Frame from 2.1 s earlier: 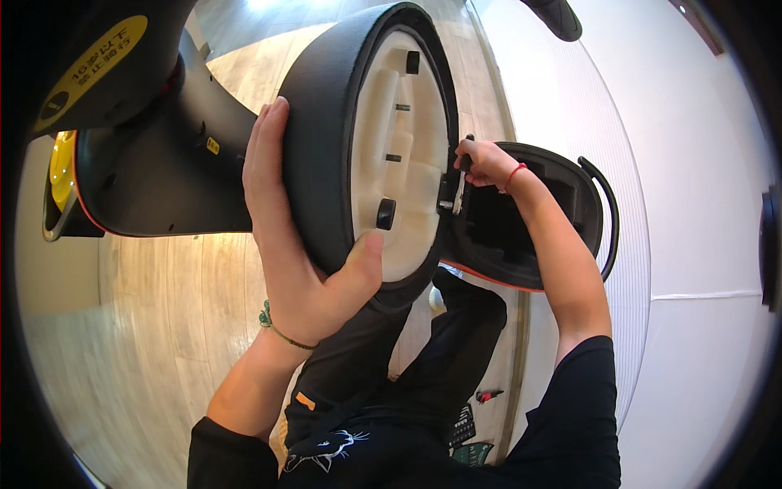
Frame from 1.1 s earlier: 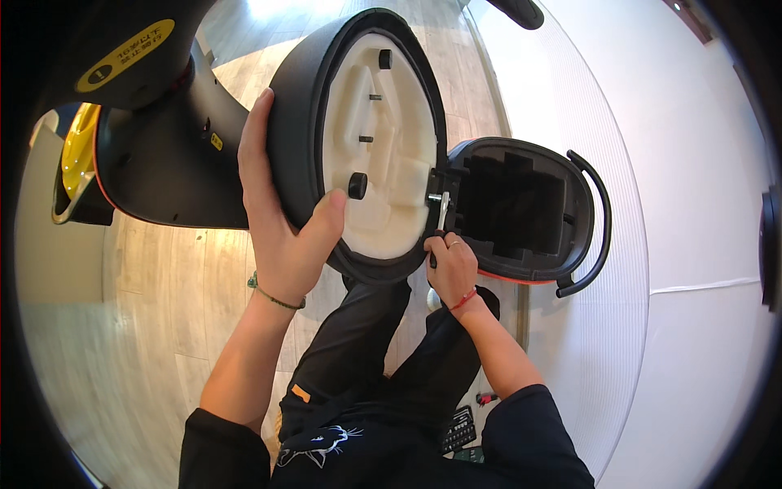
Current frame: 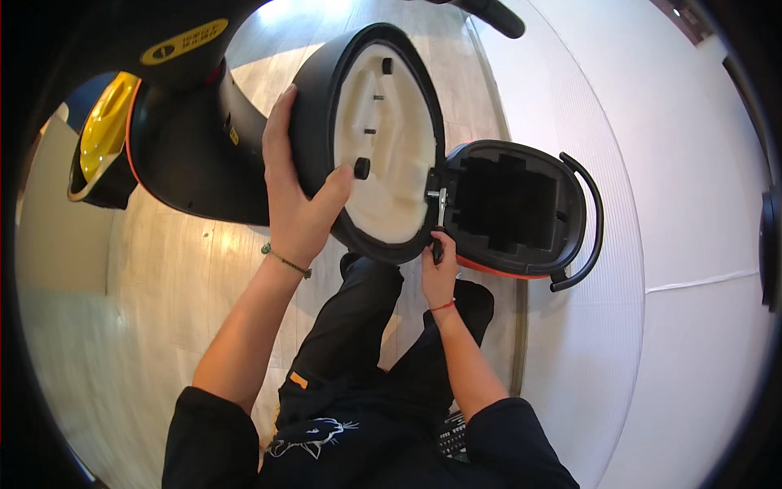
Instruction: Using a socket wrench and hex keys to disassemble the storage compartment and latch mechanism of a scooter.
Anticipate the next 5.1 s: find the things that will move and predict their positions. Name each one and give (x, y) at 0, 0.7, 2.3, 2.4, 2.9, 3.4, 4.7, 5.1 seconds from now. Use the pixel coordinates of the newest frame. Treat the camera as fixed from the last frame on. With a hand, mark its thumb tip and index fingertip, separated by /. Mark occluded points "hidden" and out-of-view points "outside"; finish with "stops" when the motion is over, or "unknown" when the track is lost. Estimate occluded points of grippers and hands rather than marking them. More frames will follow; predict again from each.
black scooter seat with white underside: (378, 142) (377, 141) (360, 132) (359, 133) (367, 135) (379, 139) (387, 144) (384, 143)
ratchet socket wrench: (440, 224) (438, 217) (454, 171) (450, 170) (444, 227) (439, 216) (437, 224) (433, 208)
left hand: (345, 169)/(292, 91) (344, 165)/(293, 91) (354, 181)/(296, 97) (353, 180)/(295, 96) (345, 176)/(286, 98) (327, 162)/(277, 94) (314, 160)/(271, 91) (314, 160)/(271, 92)
right hand: (427, 247)/(432, 235) (427, 231)/(432, 226) (442, 144)/(446, 161) (437, 149)/(441, 164) (428, 255)/(431, 250) (426, 231)/(431, 222) (426, 247)/(428, 238) (426, 218)/(431, 208)

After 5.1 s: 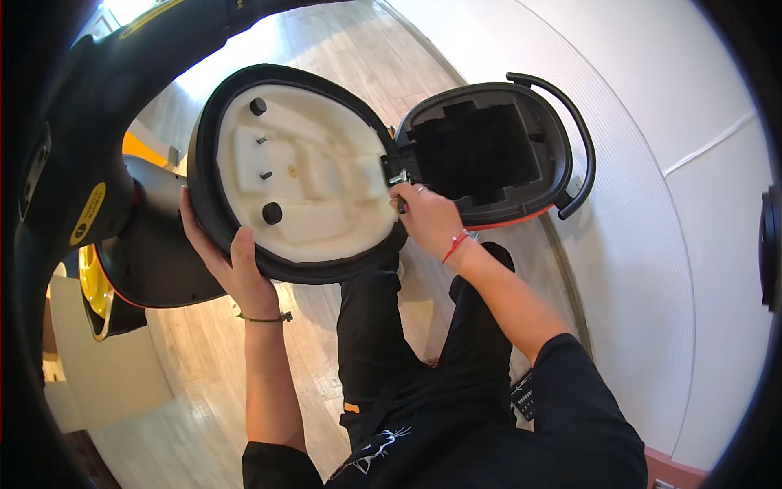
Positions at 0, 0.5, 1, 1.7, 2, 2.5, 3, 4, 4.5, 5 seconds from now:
black scooter seat with white underside: (299, 172) (287, 174) (279, 171) (289, 168) (293, 166) (300, 167) (299, 169) stops
ratchet socket wrench: (401, 194) (416, 157) (404, 151) (401, 155) (393, 156) (395, 158) (375, 155) (413, 205) (415, 200) (419, 170)
right hand: (398, 207)/(399, 195) (404, 150)/(417, 152) (391, 144)/(404, 145) (383, 137)/(390, 138) (376, 142)/(390, 155) (383, 140)/(387, 155) (371, 156)/(378, 155) (414, 232)/(407, 221) (412, 224)/(409, 215) (405, 174)/(415, 168)

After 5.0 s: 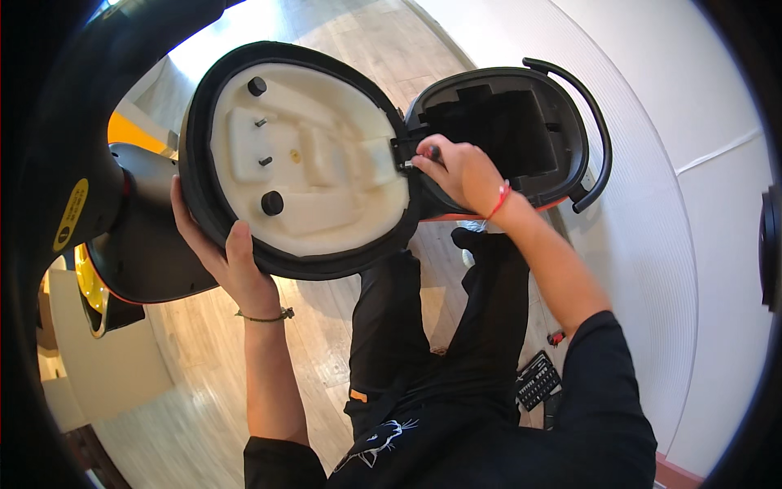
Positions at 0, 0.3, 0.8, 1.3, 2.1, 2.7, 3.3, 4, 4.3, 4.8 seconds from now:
black scooter seat with white underside: (302, 159) (299, 158) (293, 155) (298, 156) (305, 158) (297, 160) (294, 159) (290, 157) (283, 156) (283, 158)
ratchet socket wrench: (431, 155) (413, 139) (407, 136) (400, 170) (428, 185) (426, 183) (433, 182) (414, 136) (412, 134) (425, 191)
right hand: (417, 160)/(428, 154) (385, 126)/(411, 130) (379, 107)/(399, 125) (395, 174)/(400, 168) (429, 211)/(424, 201) (428, 205)/(426, 190) (426, 201)/(429, 193) (383, 113)/(405, 122) (384, 111)/(404, 127) (426, 217)/(423, 210)

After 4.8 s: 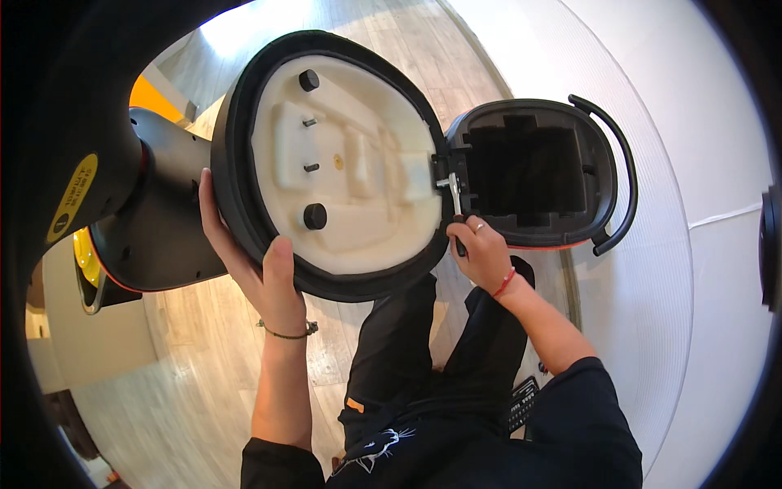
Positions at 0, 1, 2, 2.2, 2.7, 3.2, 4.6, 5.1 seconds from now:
ratchet socket wrench: (458, 213) (451, 212) (485, 181) (469, 160) (456, 150) (444, 152) (460, 207) (481, 201)
right hand: (455, 238)/(453, 232) (448, 252)/(443, 230) (482, 179)/(485, 176) (456, 149)/(467, 153) (433, 126)/(449, 142) (424, 139)/(438, 147) (449, 231)/(448, 213) (463, 224)/(465, 209)

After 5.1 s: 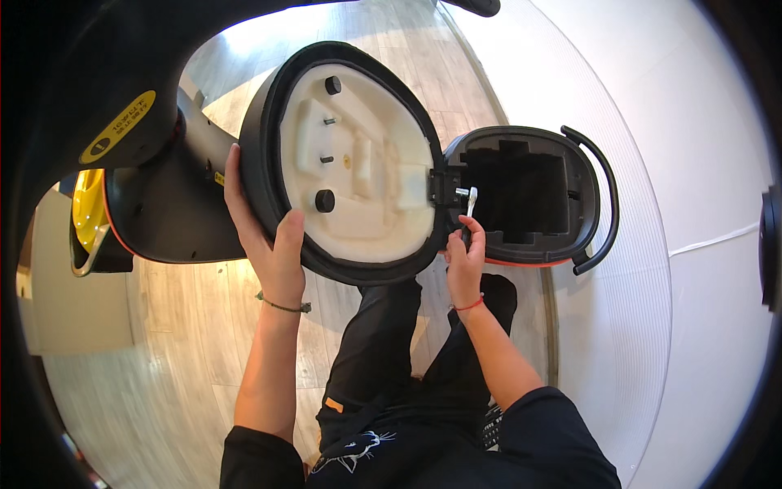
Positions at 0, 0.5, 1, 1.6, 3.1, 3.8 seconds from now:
black scooter seat with white underside: (348, 163) (343, 162) (337, 161) (345, 161) (361, 165) (368, 174)
ratchet socket wrench: (469, 216) (461, 176) (446, 168) (453, 223) (484, 210) (497, 276)
right hand: (451, 236)/(454, 222) (451, 160)/(462, 165) (428, 143)/(442, 161) (444, 250)/(445, 239) (462, 219)/(470, 214) (499, 269)/(490, 270)

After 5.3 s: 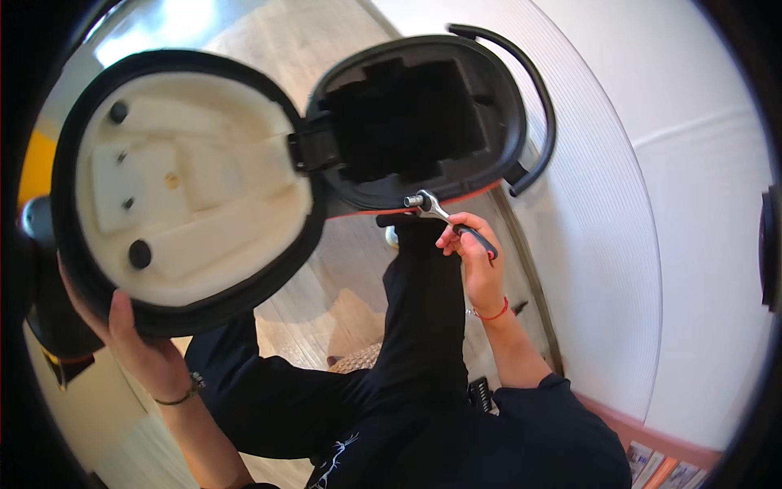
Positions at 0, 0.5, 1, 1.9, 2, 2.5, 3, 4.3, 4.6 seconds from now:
black scooter seat with white underside: (186, 187) (167, 184) (118, 191) (187, 184) (182, 181) (138, 201) (145, 205) (132, 219) (129, 219)
ratchet socket wrench: (452, 222) (476, 310) (461, 304) hidden hidden hidden hidden hidden hidden
left hand: (110, 291)/(73, 248) (83, 292)/(66, 269) (41, 292)/(34, 273) (110, 291)/(67, 251) (124, 282)/(62, 241) (153, 296)/(62, 241) (157, 286)/(64, 230) (162, 283)/(62, 230) (151, 286)/(65, 227)
right hand: (464, 236)/(451, 221) (484, 304)/(478, 303) (460, 307)/(457, 308) (424, 230)/(424, 221) (366, 202)/(362, 192) (305, 154)/(313, 153) (312, 161)/(318, 155) stops

